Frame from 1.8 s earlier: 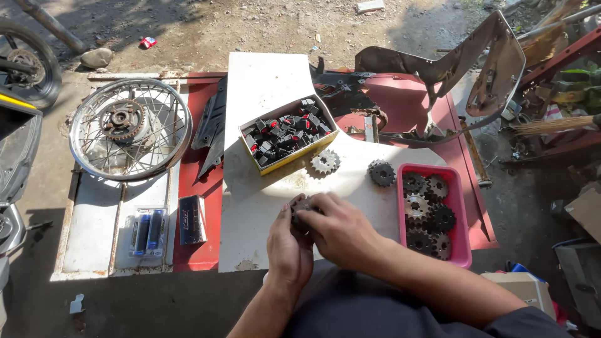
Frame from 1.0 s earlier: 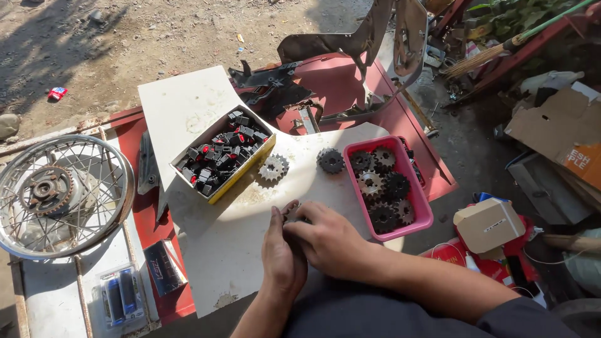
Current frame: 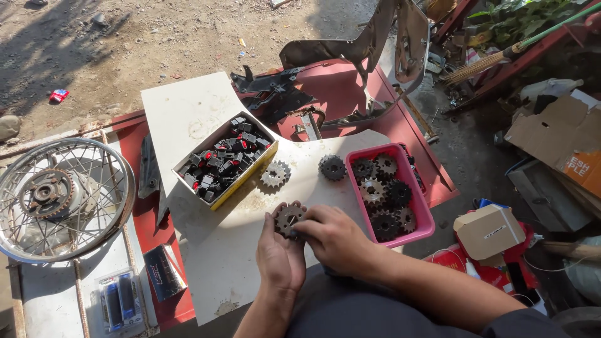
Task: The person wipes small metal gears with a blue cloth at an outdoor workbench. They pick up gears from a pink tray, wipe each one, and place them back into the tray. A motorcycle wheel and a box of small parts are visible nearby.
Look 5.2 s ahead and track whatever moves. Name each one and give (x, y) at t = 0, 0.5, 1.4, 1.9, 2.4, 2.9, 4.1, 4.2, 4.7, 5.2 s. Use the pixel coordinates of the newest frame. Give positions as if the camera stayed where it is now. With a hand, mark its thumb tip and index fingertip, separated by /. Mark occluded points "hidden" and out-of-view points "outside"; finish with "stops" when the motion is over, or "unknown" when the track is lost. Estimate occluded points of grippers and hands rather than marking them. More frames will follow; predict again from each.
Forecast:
dark metal gear: (290, 221) (301, 220) (304, 213) (307, 209) (293, 198) (302, 204) (301, 202) (305, 205) (289, 210) (308, 216)
blue cloth: (331, 267) (343, 244) (330, 247) (331, 245) (335, 252) (320, 251) (332, 250) (324, 250) (327, 273) (323, 213)
left hand: (264, 217)/(286, 202) (313, 225)/(307, 214) (312, 226)/(307, 226) (316, 219)/(308, 224) (296, 206)/(283, 206) (304, 214)/(301, 213) (303, 211)/(302, 194) (315, 217)/(312, 203) (299, 207)/(293, 193) (306, 215)/(307, 198)
right hand: (304, 235)/(293, 228) (327, 221)/(316, 206) (319, 226)/(310, 207) (322, 220)/(312, 209) (328, 222)/(318, 215) (313, 230)/(308, 212) (334, 224)/(325, 208) (324, 224)/(314, 209) (319, 241)/(302, 235) (323, 223)/(312, 196)

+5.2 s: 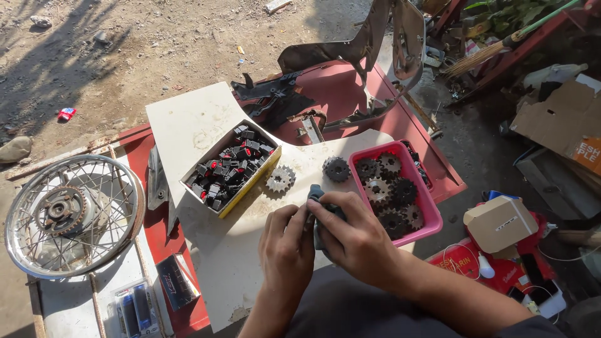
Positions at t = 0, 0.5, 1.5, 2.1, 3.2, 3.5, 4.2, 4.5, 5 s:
dark metal gear: (309, 222) (313, 220) (307, 226) (306, 234) (320, 236) (320, 244) (314, 236) (318, 232) (316, 236)
blue cloth: (322, 218) (326, 224) (319, 204) (320, 211) (335, 221) (336, 226) (333, 232) (346, 234) (335, 250)
left hand: (307, 221)/(307, 204) (311, 225)/(312, 207) (321, 226)/(321, 228) (321, 233)/(320, 229) (331, 238)/(329, 239) (330, 243)/(326, 248) (327, 236)/(325, 234) (326, 235)/(323, 232) (323, 239)/(323, 232)
right hand: (323, 228)/(311, 202) (327, 226)/(314, 203) (328, 227)/(315, 211) (325, 234)/(315, 215) (340, 232)/(321, 211) (345, 250)/(325, 231) (340, 245)/(324, 228) (351, 234)/(334, 208) (341, 242)/(326, 219)

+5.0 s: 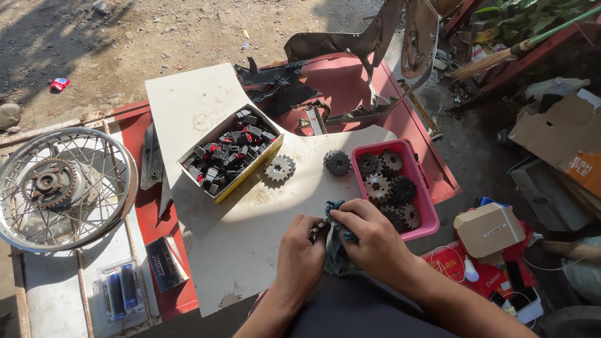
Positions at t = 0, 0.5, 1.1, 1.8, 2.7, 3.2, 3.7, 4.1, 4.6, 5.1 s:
dark metal gear: (318, 229) (316, 223) (313, 216) (304, 206) (299, 218) (305, 218) (303, 217) (294, 221) (297, 218) (300, 215)
blue cloth: (338, 244) (337, 236) (335, 230) (327, 233) (318, 236) (327, 235) (338, 236) (327, 245) (321, 234) (333, 236)
left hand: (325, 232)/(326, 225) (325, 229)/(325, 219) (316, 216)/(316, 210) (309, 207)/(303, 197) (303, 220)/(304, 206) (313, 216)/(307, 212) (315, 218)/(309, 217) (307, 216)/(302, 217) (308, 217)/(305, 220) (310, 217)/(305, 214)
right hand: (344, 236)/(331, 212) (332, 223)/(328, 201) (337, 210)/(333, 194) (331, 214)/(326, 190) (316, 211)/(307, 196) (326, 212)/(319, 193) (333, 209)/(328, 196) (321, 221)/(317, 208) (317, 222)/(306, 202) (330, 216)/(324, 194)

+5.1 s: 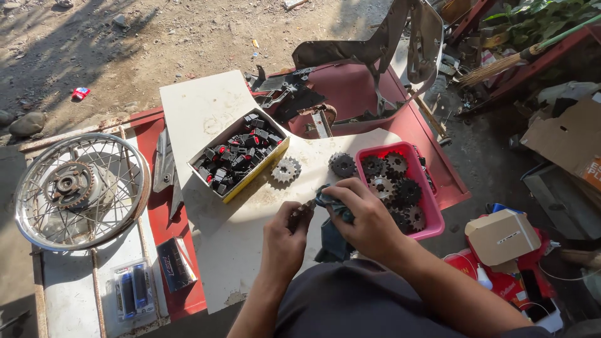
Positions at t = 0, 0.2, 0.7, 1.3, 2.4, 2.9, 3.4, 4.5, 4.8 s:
dark metal gear: (301, 213) (302, 217) (303, 218) (306, 220) (307, 216) (297, 207) hidden (349, 205) (406, 215)
blue cloth: (333, 233) (324, 234) (326, 226) (326, 225) (336, 239) (323, 249) (320, 247) (384, 239) (421, 251)
left hand: (311, 215)/(306, 212) (312, 218)/(311, 212) (312, 220)/(309, 213) (310, 227)/(310, 214) (314, 219)/(309, 210) (304, 210)/(294, 200) (313, 227)/(313, 218) (350, 212)/(351, 207) (406, 220)/(402, 203)
right hand: (331, 214)/(324, 192) (322, 218)/(310, 197) (326, 214)/(316, 179) (326, 213)/(315, 191) (336, 220)/(329, 198) (329, 234)/(314, 216) (327, 238)/(312, 216) (378, 205)/(375, 193) (421, 216)/(416, 207)

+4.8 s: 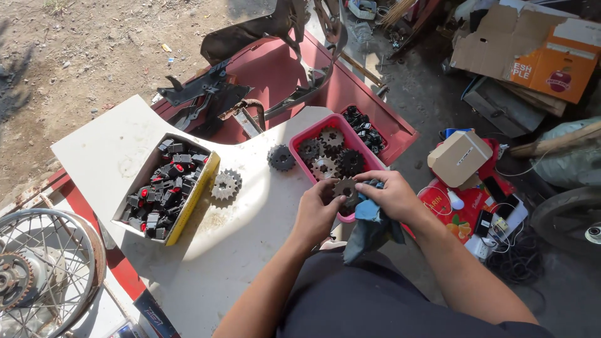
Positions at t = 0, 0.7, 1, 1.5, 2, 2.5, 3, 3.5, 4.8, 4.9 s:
blue cloth: (369, 223) (390, 223) (338, 210) (294, 234) (267, 238) (281, 219) (244, 229) (251, 224) (276, 225) (264, 251)
silver metal gear: (225, 185) (225, 185) (225, 185) (224, 210) (243, 224) (260, 225) (257, 232) (254, 239) (240, 246) (242, 242)
left hand: (345, 200)/(338, 182) (355, 202)/(350, 187) (277, 183)/(269, 174) (238, 215)/(221, 204) (226, 223)/(236, 207) (243, 222)/(259, 201) (222, 228)/(255, 211) (225, 230)/(250, 204) (212, 234)/(232, 224) (223, 231)/(240, 209)
right hand: (359, 189)/(353, 181) (381, 187)/(382, 178) (336, 200)/(330, 162) (286, 224)/(271, 203) (269, 230)/(247, 215) (265, 186)/(258, 170) (247, 232)/(230, 216) (255, 219)/(238, 200) (266, 200)/(259, 187) (257, 224)/(246, 214)

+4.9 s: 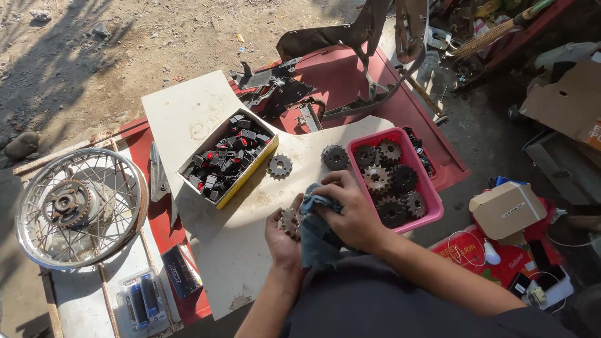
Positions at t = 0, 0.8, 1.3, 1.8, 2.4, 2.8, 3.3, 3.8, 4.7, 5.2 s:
blue cloth: (319, 233) (302, 236) (303, 225) (300, 234) (306, 248) (307, 256) (319, 258) (310, 261) (309, 246) (330, 244)
silver metal gear: (290, 223) (285, 219) (283, 212) (282, 209) (288, 216) hidden hidden hidden (288, 213) hidden
left hand: (279, 206)/(297, 192) (276, 204)/(297, 188) (266, 201)/(289, 178) (277, 215)/(288, 181) (276, 216)/(297, 183) (287, 206)/(305, 194) (308, 227)/(308, 196) (299, 217)/(315, 201) (274, 212)/(300, 184) (328, 249)/(326, 194)
right hand: (318, 206)/(311, 194) (303, 214)/(290, 209) (308, 212)/(295, 200) (312, 232)/(286, 217) (310, 243)/(287, 225) (314, 239)/(285, 226) (311, 243)/(303, 250) (318, 257)/(291, 238) (307, 236)/(293, 215) (323, 231)/(302, 194)

